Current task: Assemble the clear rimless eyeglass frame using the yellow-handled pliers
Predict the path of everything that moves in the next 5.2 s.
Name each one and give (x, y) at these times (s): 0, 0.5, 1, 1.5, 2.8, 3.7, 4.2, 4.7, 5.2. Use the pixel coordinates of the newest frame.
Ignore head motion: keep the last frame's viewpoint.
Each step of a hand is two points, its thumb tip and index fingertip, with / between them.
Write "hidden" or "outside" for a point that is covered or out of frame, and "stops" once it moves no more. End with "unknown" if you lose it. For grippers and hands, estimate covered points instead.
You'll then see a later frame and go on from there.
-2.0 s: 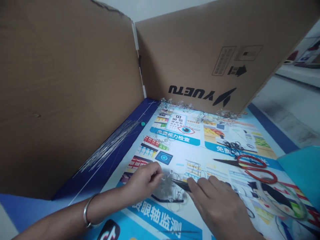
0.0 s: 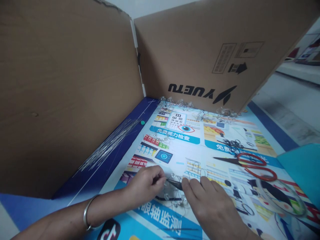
left hand: (162, 179)/(162, 184) (156, 181)/(159, 187) (157, 183)/(161, 186) (158, 182)/(161, 186) (157, 180)/(159, 185) (158, 182)/(161, 187) (159, 181)/(163, 186) (160, 180)/(162, 186) (161, 180)/(162, 187)
right hand: (195, 190)/(184, 181) (196, 188)/(186, 179) (194, 191)/(184, 181) (193, 191)/(183, 179) (195, 189)/(185, 179) (191, 192)/(183, 181) (193, 192)/(184, 182) (195, 194)/(186, 189) (195, 193)/(186, 188)

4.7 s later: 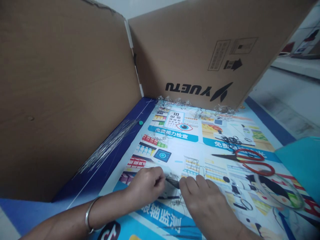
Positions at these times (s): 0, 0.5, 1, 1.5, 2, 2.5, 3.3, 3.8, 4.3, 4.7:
yellow-handled pliers: (177, 184) (178, 185) (180, 184) (180, 184) (178, 184) (181, 189) (195, 177) (183, 184) (185, 184) (190, 181)
left hand: (159, 179)/(161, 185) (160, 179)/(160, 186) (161, 180)/(161, 183) (159, 178)/(160, 184) (159, 180)/(161, 186) (159, 182)/(159, 189) (158, 173)/(154, 176) (158, 184)/(160, 190) (159, 180)/(159, 185) (161, 180)/(159, 184)
right hand: (193, 191)/(185, 186) (193, 190)/(184, 186) (194, 187)/(187, 186) (191, 186)/(185, 181) (192, 190)/(184, 185) (187, 189)/(184, 188) (193, 177)/(193, 174) (177, 186)/(184, 195) (178, 184)/(185, 192) (182, 182)/(189, 193)

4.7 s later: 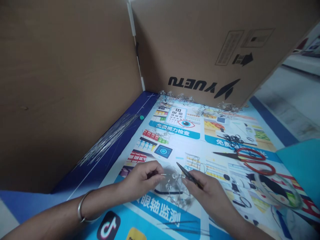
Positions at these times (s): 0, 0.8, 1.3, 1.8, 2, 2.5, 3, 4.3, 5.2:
yellow-handled pliers: (191, 178) (194, 181) (187, 181) (182, 185) (181, 187) (181, 188) (182, 186) (184, 185) (181, 186)
clear beaded wire frame: (173, 187) (174, 187) (171, 187) (172, 189) (173, 190) (172, 188) (169, 190) (167, 190) (169, 197)
left hand: (162, 176)/(160, 180) (162, 182)/(163, 186) (159, 179)/(160, 184) (159, 183)/(160, 189) (160, 184)/(161, 190) (161, 179)/(156, 185) (163, 177)/(155, 181) (161, 171)/(157, 177) (165, 176)/(162, 183)
right hand: (184, 179)/(190, 189) (185, 180)/(188, 187) (185, 183)/(184, 179) (192, 187)/(186, 184) (197, 193)/(188, 187) (195, 190)/(185, 186) (191, 188)/(184, 181) (188, 186)/(185, 181) (188, 186)/(186, 186)

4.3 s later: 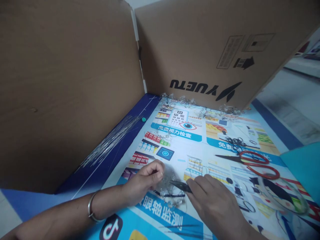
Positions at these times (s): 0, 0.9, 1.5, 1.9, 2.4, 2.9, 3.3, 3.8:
yellow-handled pliers: (186, 187) (183, 188) (180, 192) (180, 192) (180, 192) (179, 191) (181, 190) (183, 190)
clear beaded wire frame: (169, 192) (171, 199) (168, 204) (168, 203) (169, 201) (170, 198) (169, 192) (171, 192)
left hand: (163, 173)/(159, 179) (167, 178)/(164, 185) (167, 176)/(164, 182) (165, 178)/(164, 183) (165, 177)/(163, 183) (165, 177)/(163, 182) (162, 173)/(161, 181) (159, 176)/(157, 183)
right hand: (190, 189)/(187, 184) (191, 189)/(188, 188) (186, 191)/(186, 192) stops

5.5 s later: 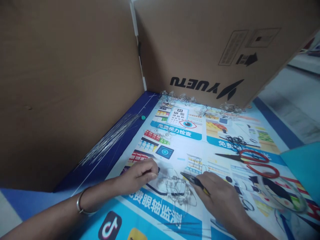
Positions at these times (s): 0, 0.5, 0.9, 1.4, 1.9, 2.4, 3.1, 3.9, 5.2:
yellow-handled pliers: (197, 182) (197, 187) (199, 191) (216, 188) (195, 167) (204, 181) (213, 184) (224, 188) hidden
thin wire strand: hidden hidden hidden hidden outside (175, 198) (192, 156) (187, 152) (183, 149)
left hand: (157, 174)/(153, 181) (138, 190)/(137, 191) (166, 229)/(166, 226) (151, 233)/(162, 236) outside (161, 190)/(165, 195) (180, 156)/(182, 158) (174, 149)/(177, 153) (177, 149)/(180, 151)
right hand: (196, 183)/(195, 180) (193, 189)/(192, 184) (196, 191)/(194, 188) (216, 189)/(212, 185) (191, 171)/(190, 166) (201, 182)/(201, 180) (201, 163)/(199, 164) (197, 154)/(198, 162) (188, 152)/(187, 153)

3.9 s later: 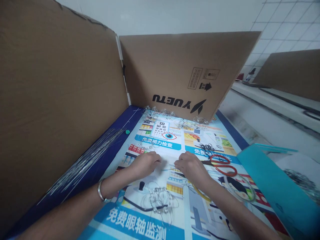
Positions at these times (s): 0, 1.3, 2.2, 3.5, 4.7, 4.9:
thin wire strand: (169, 163) (165, 160) (166, 161) (165, 164) (162, 157) (161, 156)
left hand: (157, 161)/(160, 165) (160, 160)/(162, 162) (168, 160)/(164, 163) (165, 163)/(162, 164) (158, 153)/(155, 156) (157, 151)/(155, 155)
right hand: (177, 164)/(179, 171) (169, 163)/(168, 164) (166, 160)/(169, 162) (165, 167)/(167, 168) (172, 169)/(171, 174) (165, 168)/(168, 167)

